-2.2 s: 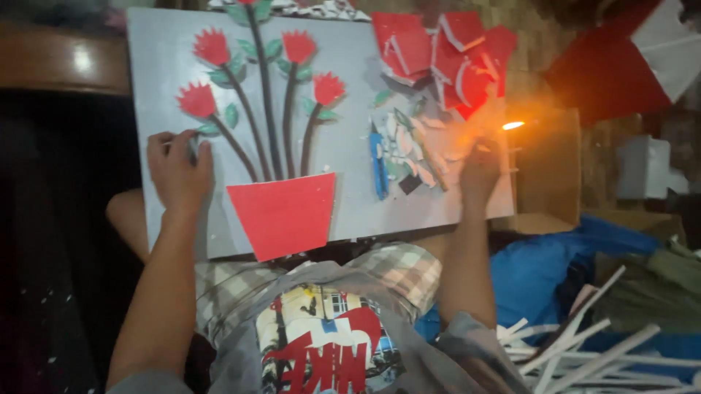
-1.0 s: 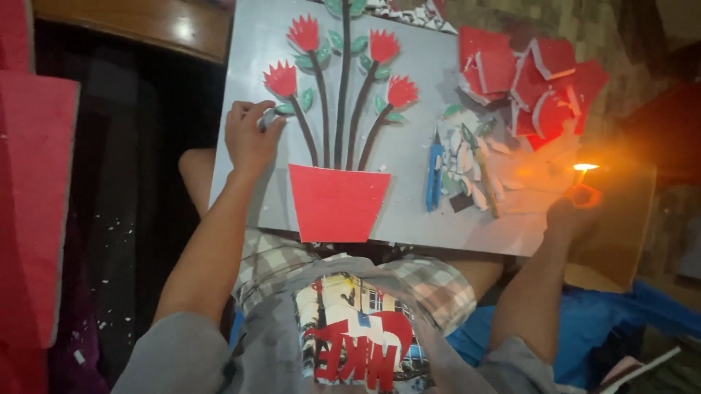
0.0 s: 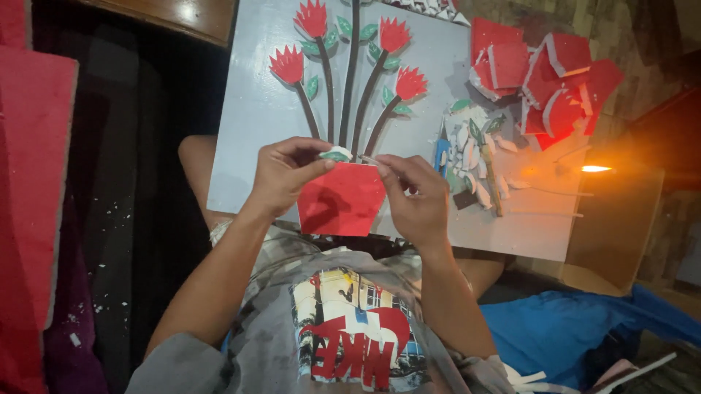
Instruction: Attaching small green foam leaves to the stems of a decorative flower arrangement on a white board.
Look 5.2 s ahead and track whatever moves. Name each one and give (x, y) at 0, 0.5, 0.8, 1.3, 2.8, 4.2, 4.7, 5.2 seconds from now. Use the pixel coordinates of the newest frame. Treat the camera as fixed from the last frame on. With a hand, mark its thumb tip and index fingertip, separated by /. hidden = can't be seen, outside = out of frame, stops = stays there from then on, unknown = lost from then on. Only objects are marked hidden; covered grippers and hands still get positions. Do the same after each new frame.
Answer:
green foam leaf: (335, 155) (340, 159) (335, 156) (276, 107) (284, 96) stops
thin glue stick: (371, 161) (363, 162) (359, 160) (343, 117) (299, 99) (295, 103) (297, 99) hidden
left hand: (337, 167)/(331, 147) (338, 171)/(333, 153) (334, 167)/(330, 150) (276, 112)/(268, 101) (275, 103)/(276, 96) (284, 105)/(270, 93) stops
right hand: (381, 167)/(376, 158) (372, 167)/(369, 157) (370, 165)/(366, 159) (332, 124)/(340, 114) (299, 115)/(298, 92) (294, 114)/(293, 91) (296, 107)/(301, 84) (319, 98)/(308, 77)

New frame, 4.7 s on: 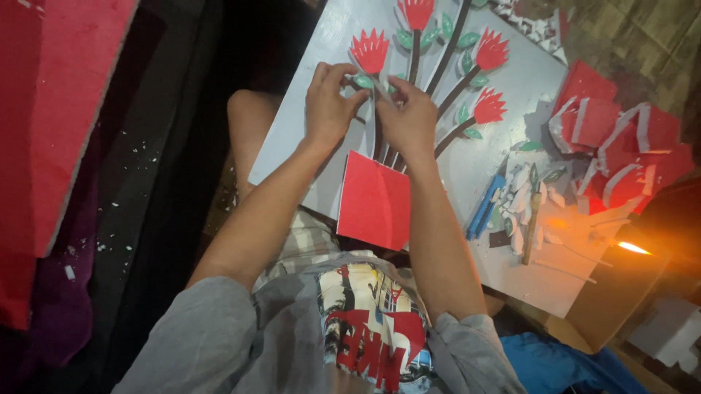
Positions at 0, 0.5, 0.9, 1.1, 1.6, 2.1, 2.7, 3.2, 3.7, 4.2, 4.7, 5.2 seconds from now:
green foam leaf: (398, 81) (398, 82) (422, 90) (420, 140) (426, 144) (415, 138) (419, 131) (444, 143) (462, 161) (462, 165) (434, 149) (419, 142)
thin glue stick: (384, 94) hidden hidden hidden hidden (618, 255) (607, 258) (564, 230) (486, 180) (491, 181) (480, 173) hidden
left hand: (365, 96)/(357, 74) (366, 95)/(357, 75) (343, 93)/(341, 73) (402, 133)/(401, 127) (424, 154)/(428, 136) (415, 141)/(419, 121) (420, 136)/(419, 112) (440, 147)/(433, 137) (454, 160)/(445, 155) (451, 166)/(443, 161) (431, 159)/(431, 143) (420, 151)/(412, 138)
right hand: (382, 103)/(392, 80) (401, 97)/(396, 73) (418, 110)/(419, 85) (427, 158)/(430, 135) (539, 225)/(535, 213) (610, 260)/(606, 257) (599, 270)/(607, 260) (535, 222)/(534, 208) (487, 191)/(488, 180) (492, 191)/(498, 182) (482, 182)/(481, 177) (418, 170)/(445, 152)

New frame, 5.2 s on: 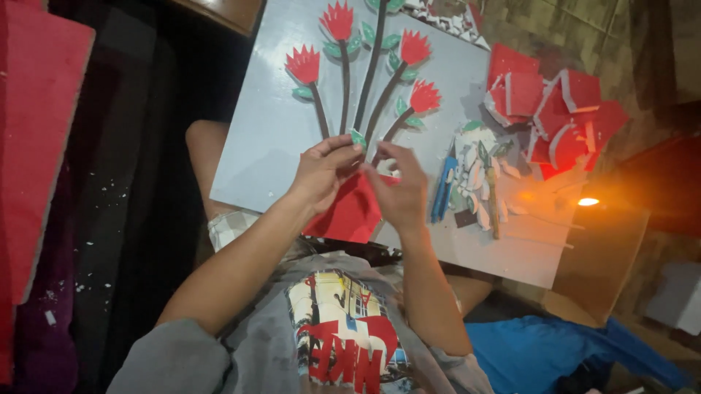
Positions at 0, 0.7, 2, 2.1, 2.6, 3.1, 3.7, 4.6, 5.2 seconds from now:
green foam leaf: (358, 140) (336, 98) (325, 97) (325, 97) (325, 96) (323, 96) (329, 92) stops
thin glue stick: hidden hidden hidden hidden hidden hidden hidden (435, 176) (481, 229)
left hand: (360, 148)/(354, 138) (314, 127)/(311, 132) (316, 121)/(313, 124) (316, 121)/(313, 123) (317, 121)/(308, 117) (316, 121)/(306, 110) (314, 119)/(310, 124) (347, 165)/(344, 169) (397, 246)/(410, 233)
right hand: (360, 165)/(380, 143) (334, 95)/(324, 87) (326, 91)/(313, 83) (326, 90)/(313, 82) (321, 99)/(311, 78) (319, 101)/(311, 83) (341, 104)/(338, 76) (443, 203)/(442, 195) (474, 244)/(485, 231)

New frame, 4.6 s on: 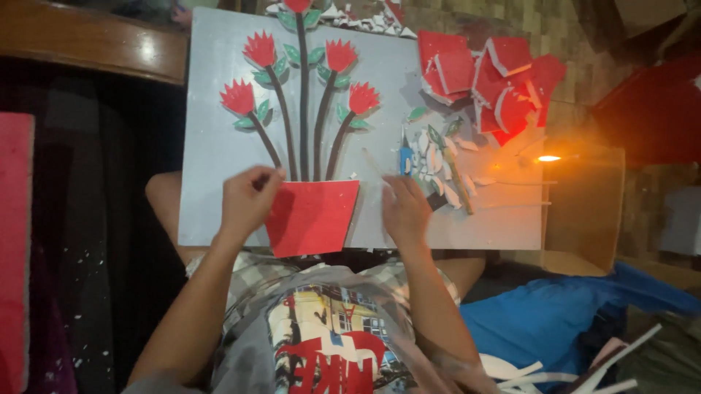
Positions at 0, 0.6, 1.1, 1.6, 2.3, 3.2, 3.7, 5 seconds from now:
thin glue stick: (372, 164) (431, 203) hidden hidden hidden hidden hidden hidden
green foam leaf: hidden hidden hidden (417, 186) (378, 174) stops
green foam leaf: hidden hidden hidden hidden hidden (309, 174) (338, 186) (364, 158)
left hand: (280, 176)/(280, 180) (356, 240)/(364, 225) (358, 240)/(359, 226) (367, 240)/(372, 232) (351, 229)/(355, 220) (307, 188)/(295, 184) (330, 202)/(334, 195) (376, 186)/(367, 181)
right hand: (387, 188)/(384, 180) (428, 219)/(434, 204) (440, 202)/(445, 194) (412, 195)/(421, 182) (416, 158)/(422, 142) (369, 202)/(371, 192) (402, 204)/(405, 195) (396, 193)/(412, 167)

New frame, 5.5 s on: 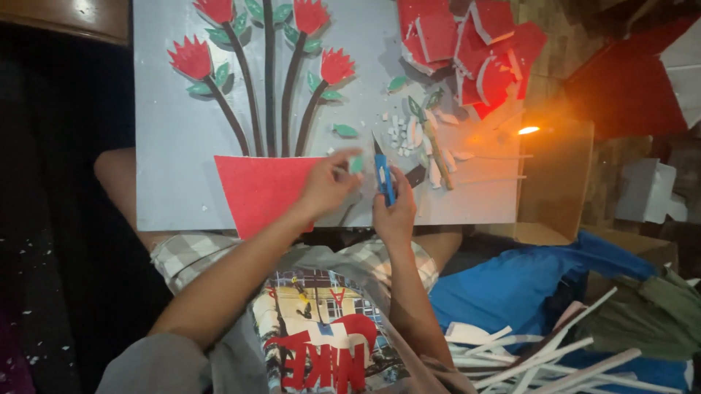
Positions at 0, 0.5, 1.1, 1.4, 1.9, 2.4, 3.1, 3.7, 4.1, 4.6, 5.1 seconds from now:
green foam leaf: (356, 165) (370, 169) (375, 157) (365, 160) stops
blue utility knife: (383, 176) (349, 165) stops
yellowish pen-like tool: (439, 158) (428, 150) (440, 144) (395, 168) (374, 174) (370, 176) (363, 176) stops
left hand: (358, 180)/(357, 153) (371, 183)/(368, 156) (368, 164)/(370, 143) (359, 164)/(362, 142) stops
right hand: (380, 199)/(391, 169) (421, 158)/(430, 144) (444, 155)/(445, 141) (397, 186)/(400, 174) (380, 186)/(384, 175) (379, 185)/(378, 170) (370, 186)/(372, 164) stops

